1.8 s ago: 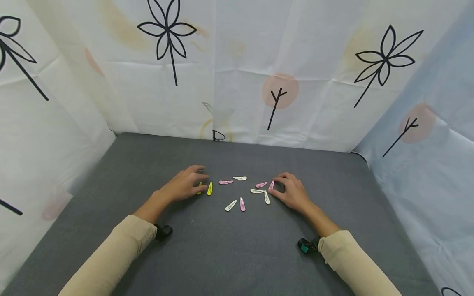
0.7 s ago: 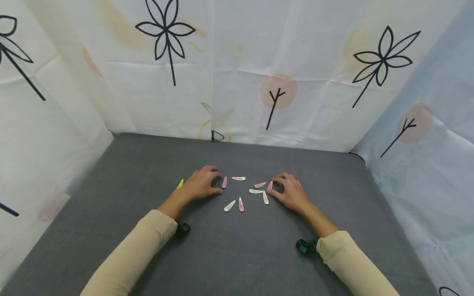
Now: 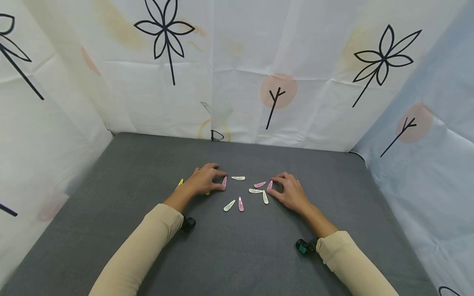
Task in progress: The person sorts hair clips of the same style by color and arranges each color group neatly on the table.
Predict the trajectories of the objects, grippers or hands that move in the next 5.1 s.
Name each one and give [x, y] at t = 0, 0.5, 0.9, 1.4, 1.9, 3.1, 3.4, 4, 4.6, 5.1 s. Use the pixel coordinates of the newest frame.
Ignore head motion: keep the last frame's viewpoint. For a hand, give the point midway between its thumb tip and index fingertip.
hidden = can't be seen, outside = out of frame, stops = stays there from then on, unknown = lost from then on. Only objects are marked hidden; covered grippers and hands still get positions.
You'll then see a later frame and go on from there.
pink hair clip: [224, 183] [222, 186] [211, 189] [181, 199] [172, 204] stops
left hand: [225, 183] [223, 185] [210, 191] [180, 201] [172, 204] [171, 204] [171, 204] [174, 201] [222, 201] [238, 205]

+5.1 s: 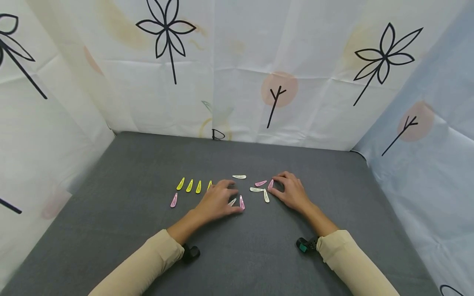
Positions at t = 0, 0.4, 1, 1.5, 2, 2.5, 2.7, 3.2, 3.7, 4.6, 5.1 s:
pink hair clip: [241, 203] [241, 203] [238, 205] [214, 203] [186, 203] stops
pink hair clip: [271, 185] [271, 185] [271, 185] [270, 185] [270, 185] [270, 185] [270, 185] [271, 185] [270, 185] [236, 191] [210, 201]
left hand: [239, 203] [241, 204] [239, 207] [214, 206] [187, 204] stops
right hand: [270, 185] [270, 185] [270, 185] [270, 185] [270, 185] [270, 185] [270, 185] [270, 185] [270, 185] [234, 192] [207, 202]

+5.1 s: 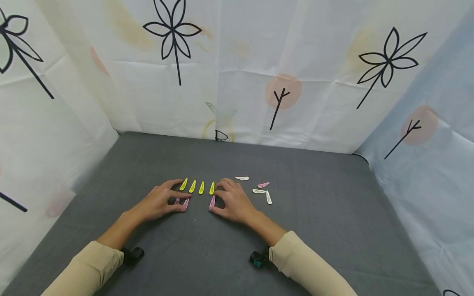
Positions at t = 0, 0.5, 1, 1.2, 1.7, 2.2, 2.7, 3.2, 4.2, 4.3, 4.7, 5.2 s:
pink hair clip: [213, 202] [199, 206] stops
pink hair clip: [263, 185] [263, 185] [263, 185] [263, 185] [263, 185] [263, 185] [263, 185] [263, 185] [252, 187] [246, 190] [228, 199] [214, 204]
right hand: [210, 203] [196, 206] [194, 206] [194, 206] [202, 201] [249, 185] [263, 188] [262, 187] [250, 188] [244, 191] [227, 201] [212, 207]

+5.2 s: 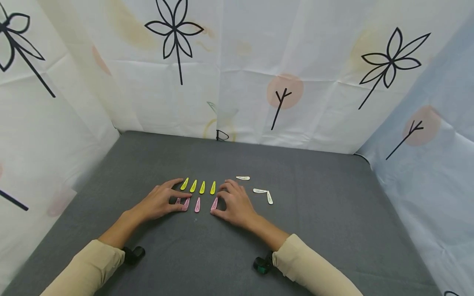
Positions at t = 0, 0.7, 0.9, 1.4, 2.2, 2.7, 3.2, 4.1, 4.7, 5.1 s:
right hand: [213, 206] [207, 205] [207, 206] [207, 206] [252, 196] [266, 195] [266, 198] [270, 197] stops

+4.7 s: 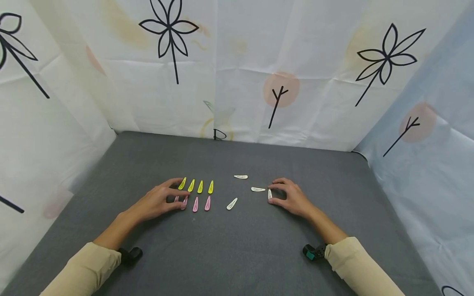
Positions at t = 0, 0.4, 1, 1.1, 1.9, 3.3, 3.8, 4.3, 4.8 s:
cream white hair clip: [232, 204] [232, 204] [232, 204] [232, 204] [232, 205] [221, 204] stops
left hand: [185, 201] [204, 200] [227, 203] [228, 204] [234, 206] [222, 205] stops

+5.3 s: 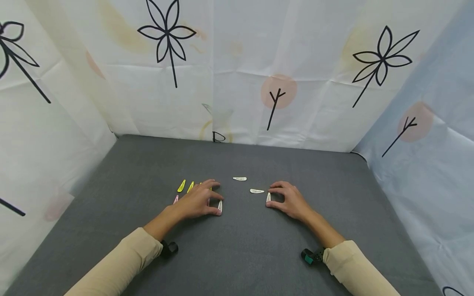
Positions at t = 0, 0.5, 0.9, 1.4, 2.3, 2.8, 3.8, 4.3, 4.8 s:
cream white hair clip: [268, 198] [264, 204] [250, 207] [235, 206] [230, 207] stops
right hand: [267, 199] [262, 206] [248, 210] [232, 208] [227, 208] [230, 205] [258, 198] [255, 194] [256, 193]

